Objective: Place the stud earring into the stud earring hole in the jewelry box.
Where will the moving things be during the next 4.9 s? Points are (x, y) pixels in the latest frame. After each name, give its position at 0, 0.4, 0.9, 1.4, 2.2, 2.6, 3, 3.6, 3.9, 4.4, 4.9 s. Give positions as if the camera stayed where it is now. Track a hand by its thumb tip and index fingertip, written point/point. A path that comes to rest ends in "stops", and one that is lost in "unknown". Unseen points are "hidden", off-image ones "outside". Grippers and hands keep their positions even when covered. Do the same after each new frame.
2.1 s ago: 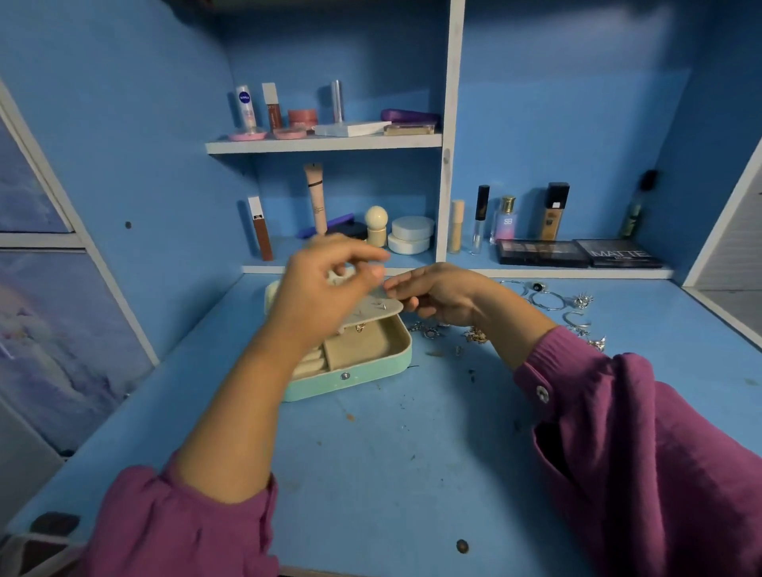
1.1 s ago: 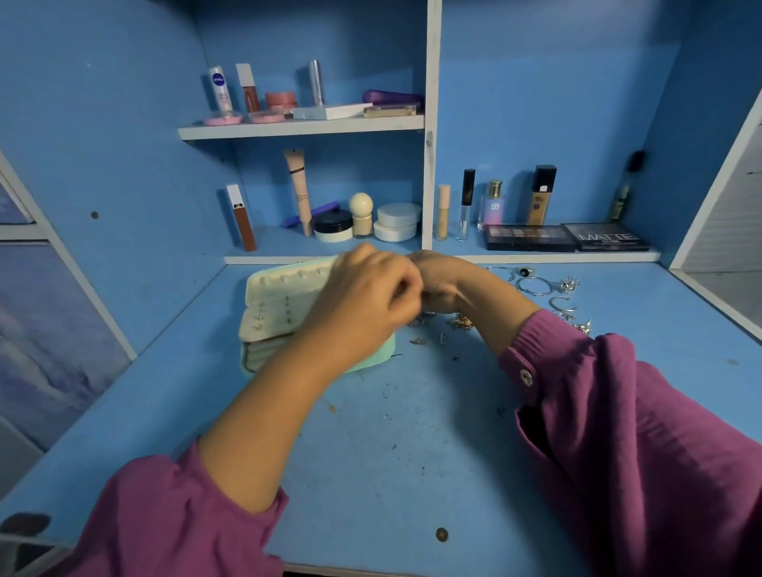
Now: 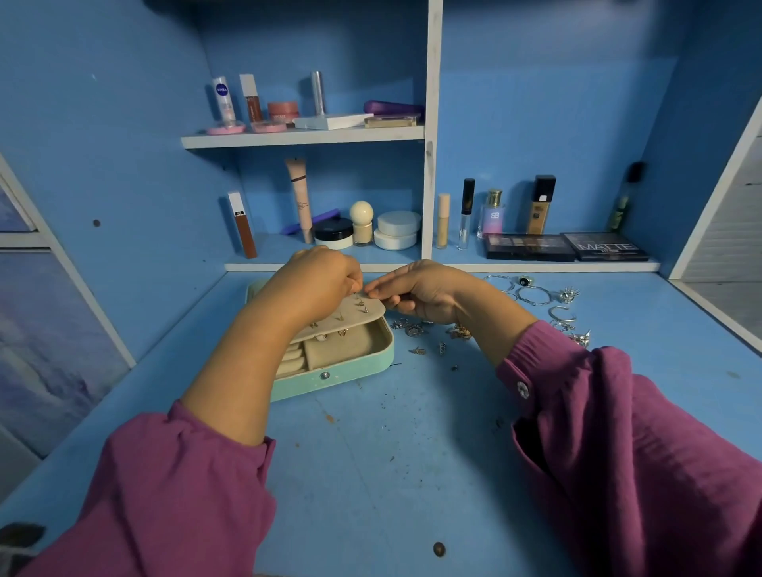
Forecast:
cream earring panel of the mint jewelry box: (339, 316) (340, 317) (340, 317) (340, 317) (309, 313) (304, 279) (299, 269) stops
small stud earring: (418, 351) (418, 351) (418, 351) (418, 351) (418, 351) (418, 351) (418, 351) (418, 352) (404, 328) (364, 283) (350, 278)
left hand: (349, 280)/(356, 290) (355, 286)/(360, 292) (350, 286)/(354, 293) (356, 287)/(359, 295) (240, 288)/(275, 284) (240, 320)/(251, 299) (251, 298)/(258, 294) (255, 299)/(258, 292) (260, 304)/(261, 292) stops
right hand: (371, 300)/(366, 299) (371, 300)/(366, 299) (372, 300)/(366, 298) (371, 301)/(366, 299) (375, 290)/(367, 292) (371, 276)/(362, 273) (380, 276)/(372, 269) (411, 355)/(413, 349) (403, 329)/(406, 331) (366, 285)/(364, 287) (357, 278)/(351, 280)

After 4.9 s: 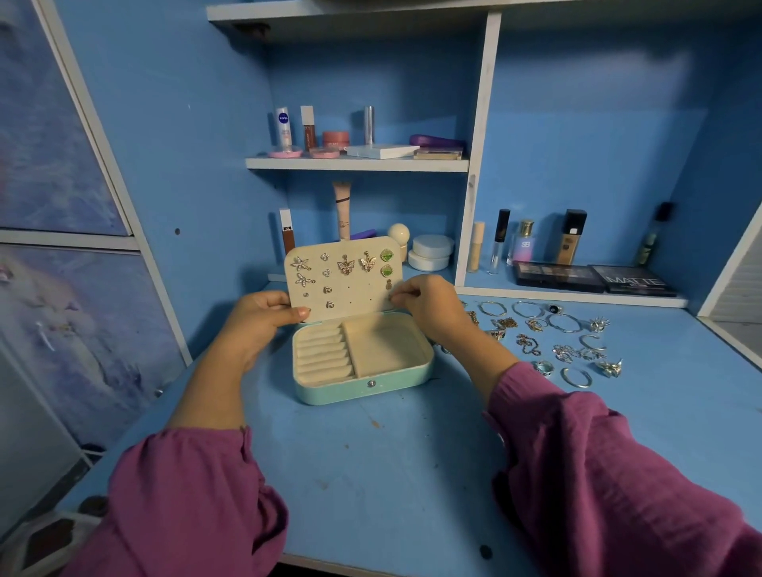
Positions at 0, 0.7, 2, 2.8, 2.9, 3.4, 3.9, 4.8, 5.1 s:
cream earring panel of the mint jewelry box: (345, 278) (346, 281) (382, 327) (350, 332) (350, 332) (321, 334) (373, 330) stops
left hand: (308, 313)/(311, 300) (307, 315)/(310, 300) (417, 290)/(427, 281) (500, 366)/(490, 368) (497, 366)/(487, 367) (461, 309)/(456, 313) (387, 300)/(387, 300) stops
right hand: (398, 295)/(391, 296) (388, 300)/(398, 292) (411, 313)/(407, 307) (408, 312)/(398, 305) (408, 312)/(397, 305) (417, 305)/(409, 303) (409, 315)/(405, 306) stops

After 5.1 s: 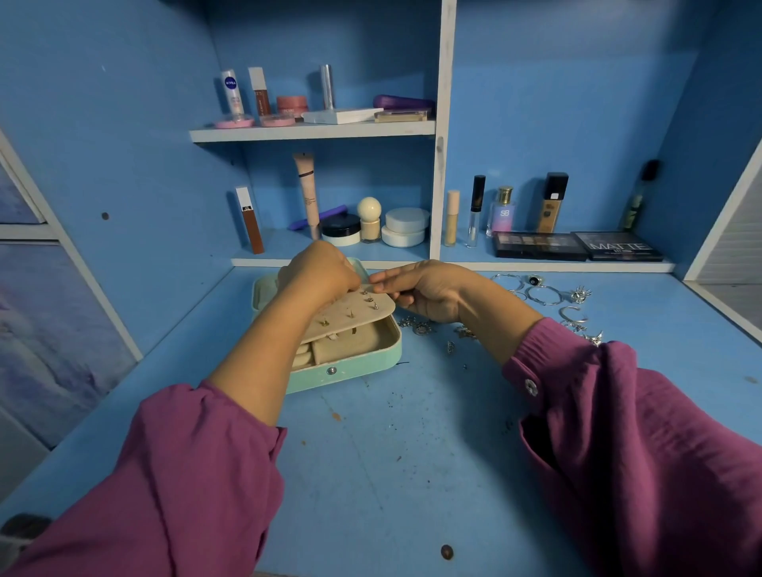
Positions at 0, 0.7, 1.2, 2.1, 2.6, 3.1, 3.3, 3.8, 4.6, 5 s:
cream earring panel of the mint jewelry box: (339, 313) (340, 314) (335, 313) (309, 273) (304, 261) stops
small silver stud earring: (450, 347) (450, 347) (450, 347) (450, 347) (450, 347) (451, 347) (445, 345) (431, 316) (392, 310) (355, 275)
left hand: (355, 284)/(352, 280) (347, 272)/(353, 278) (331, 267)/(344, 279) (263, 306)/(264, 287) (264, 294)/(270, 286) (264, 294)/(268, 286) (263, 293)/(272, 286) (269, 301)/(274, 292) stops
right hand: (376, 296)/(371, 286) (375, 297)/(371, 286) (375, 294)/(370, 286) (388, 273)/(383, 274) (427, 302)/(428, 310) (458, 358)/(441, 345) (446, 347)/(437, 343) (437, 315)/(432, 313) (393, 314)/(391, 310) (355, 270)/(355, 274)

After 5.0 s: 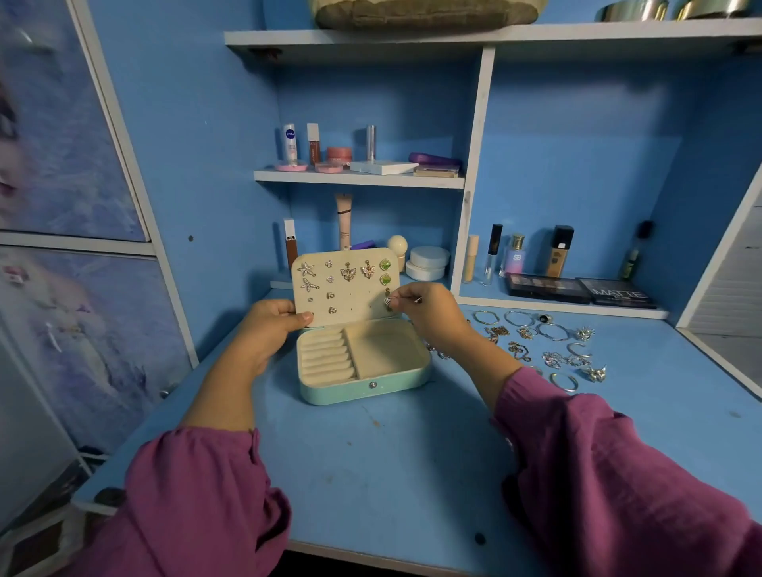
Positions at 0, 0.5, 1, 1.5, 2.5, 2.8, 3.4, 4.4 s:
cream earring panel of the mint jewelry box: (345, 287) (345, 287) (345, 287) (345, 287) (348, 288) (347, 289) (352, 295) (358, 331)
small silver stud earring: (388, 302) (371, 297) (366, 294) (366, 294) (369, 300) (373, 302) (375, 305) hidden
left hand: (312, 317)/(316, 309) (310, 318)/(316, 308) (310, 318)/(316, 308) (310, 318)/(316, 306) (312, 321)/(316, 308) (312, 320)/(317, 307) (313, 324)/(314, 309) (303, 292)/(326, 278)
right hand: (391, 298)/(390, 302) (374, 295)/(371, 296) (369, 293)/(372, 285) (370, 292)/(381, 293) (369, 298)/(378, 294) (379, 302)/(377, 302) (410, 267)/(395, 288) (409, 327)/(393, 319)

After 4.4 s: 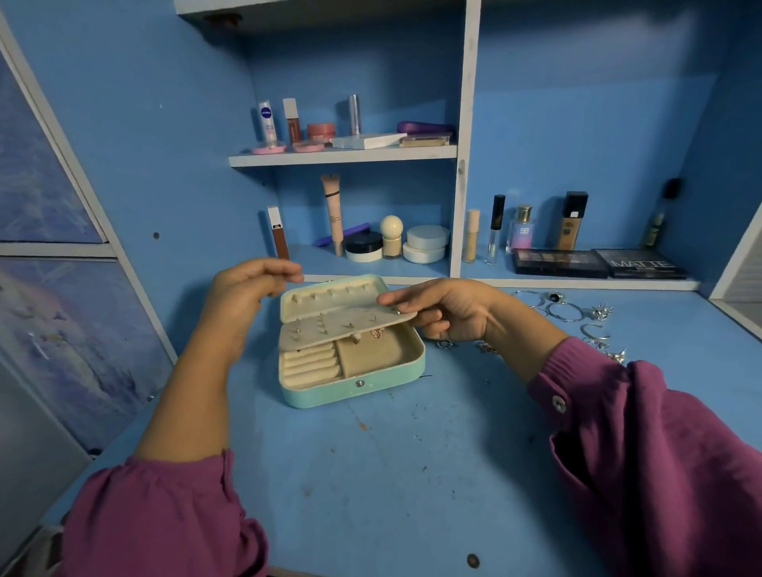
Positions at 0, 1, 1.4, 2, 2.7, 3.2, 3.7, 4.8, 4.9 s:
cream earring panel of the mint jewelry box: (344, 325) (347, 329) (363, 328) stops
left hand: (282, 285)/(304, 269) (478, 375)/(473, 380) (359, 286)/(367, 293) (362, 295)/(370, 305) (361, 299)/(372, 307) (365, 302)/(378, 311) (367, 297)/(374, 300) (364, 302)/(371, 312) (364, 302)/(369, 311)

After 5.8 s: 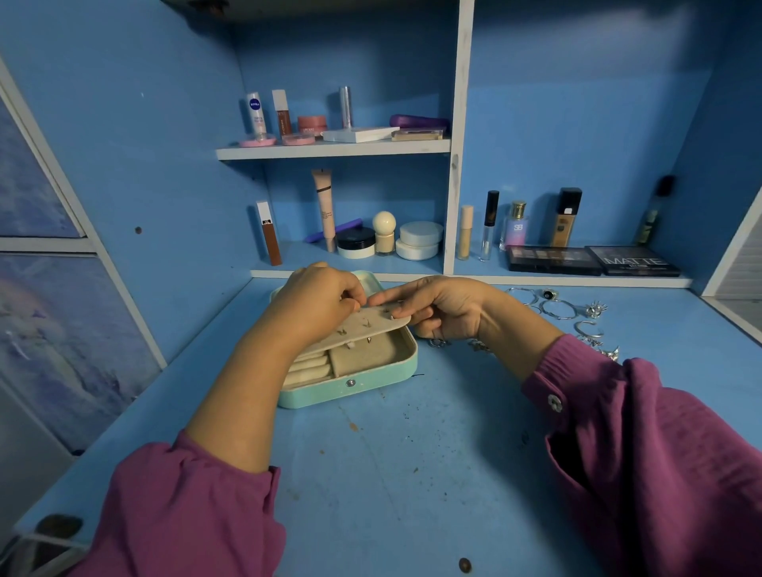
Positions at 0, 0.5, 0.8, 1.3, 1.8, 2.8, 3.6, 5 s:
cream earring panel of the mint jewelry box: (354, 327) (354, 328) (353, 328) (353, 326) (354, 328) (352, 328) (349, 330) (338, 327)
left hand: (357, 302)/(368, 303) (357, 299)/(368, 300) (357, 304)/(367, 303) (353, 297)/(362, 299) (356, 298)/(367, 302) (355, 304)/(365, 307) (350, 300)/(358, 310) (300, 295)/(308, 300)
right hand: (395, 321)/(374, 308) (395, 321)/(373, 308) (395, 322)/(373, 308) (395, 322)/(374, 308) (396, 321)/(373, 308) (396, 322)/(373, 308) (397, 323)/(375, 308) (389, 298)/(378, 297)

